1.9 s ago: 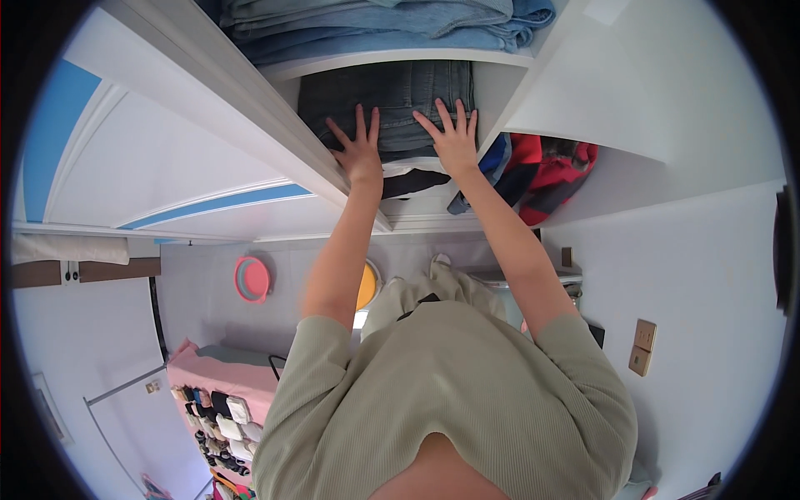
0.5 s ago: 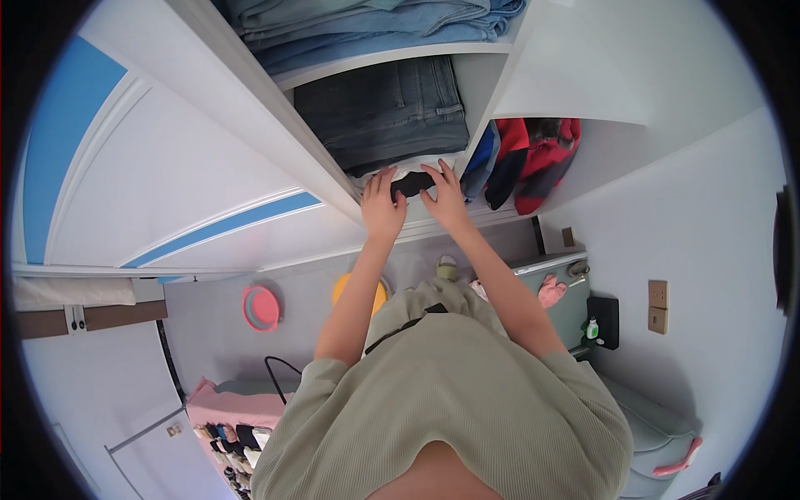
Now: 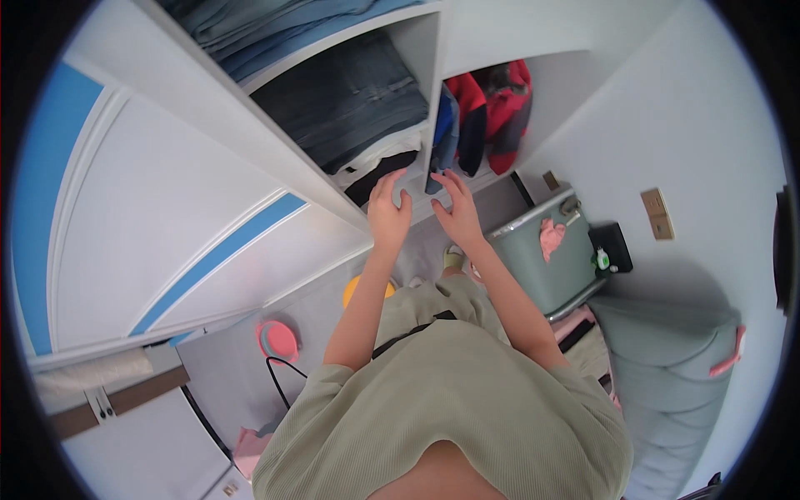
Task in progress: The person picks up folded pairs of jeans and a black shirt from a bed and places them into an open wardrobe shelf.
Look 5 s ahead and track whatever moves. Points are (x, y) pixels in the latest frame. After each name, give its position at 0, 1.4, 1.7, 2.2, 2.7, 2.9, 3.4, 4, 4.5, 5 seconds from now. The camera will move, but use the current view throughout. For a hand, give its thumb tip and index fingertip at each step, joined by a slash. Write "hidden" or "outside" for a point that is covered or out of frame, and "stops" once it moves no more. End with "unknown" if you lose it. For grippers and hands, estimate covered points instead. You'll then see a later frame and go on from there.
left hand: (403, 192)/(404, 172) (566, 381)/(574, 381) (567, 415)/(572, 417) (551, 421)/(552, 424) (539, 419)/(540, 422) (541, 418)/(542, 420) (558, 435)/(572, 434) (561, 444)/(567, 439) (561, 441)/(568, 438) (570, 442)/(569, 436)
right hand: (436, 203)/(437, 175) (555, 402)/(568, 395) (543, 435)/(555, 433) (521, 441)/(528, 442) (509, 443)/(514, 445) (504, 448)/(507, 451) (509, 455)/(501, 463) (508, 472)/(508, 474) (509, 469)/(499, 477) (506, 480)/(508, 477)

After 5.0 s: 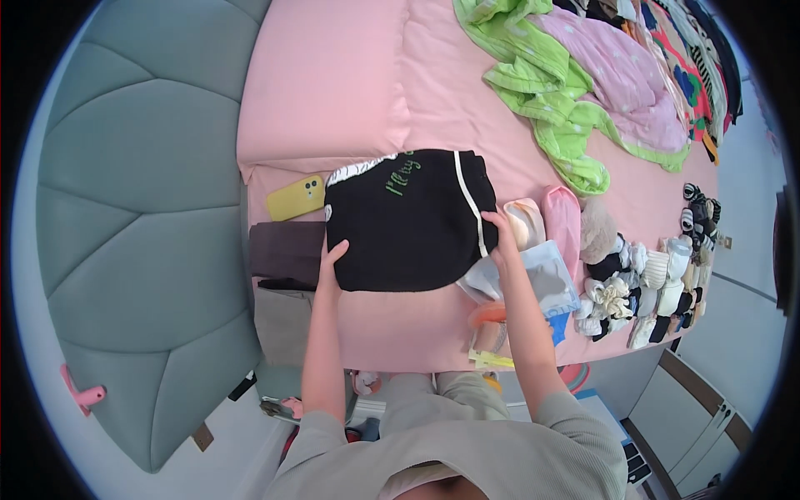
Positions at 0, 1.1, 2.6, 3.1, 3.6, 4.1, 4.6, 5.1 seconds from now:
folded black shirt with green lettering and white trim: (406, 222) (359, 324) outside outside outside outside outside outside
left hand: (345, 242)/(345, 225) (312, 380)/(318, 354) outside outside outside outside outside outside
right hand: (484, 214)/(478, 201) (462, 296)/(442, 288) (293, 496)/(281, 497) outside outside outside outside outside

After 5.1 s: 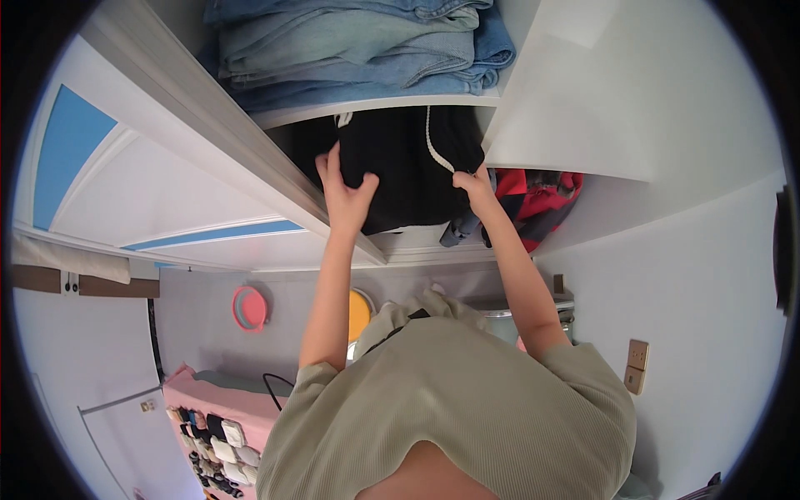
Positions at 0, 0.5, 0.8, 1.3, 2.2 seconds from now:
folded black shirt with green lettering and white trim: (398, 156) (385, 143) (374, 142) stops
left hand: (369, 174)/(340, 138) (339, 115)/(313, 101) (315, 126)/(284, 126) (338, 160)/(325, 164) (347, 190)/(352, 179)
right hand: (453, 177)/(450, 150) (436, 137)/(443, 140) (430, 119)/(432, 121) (434, 148)/(441, 146) (451, 189)/(457, 176)

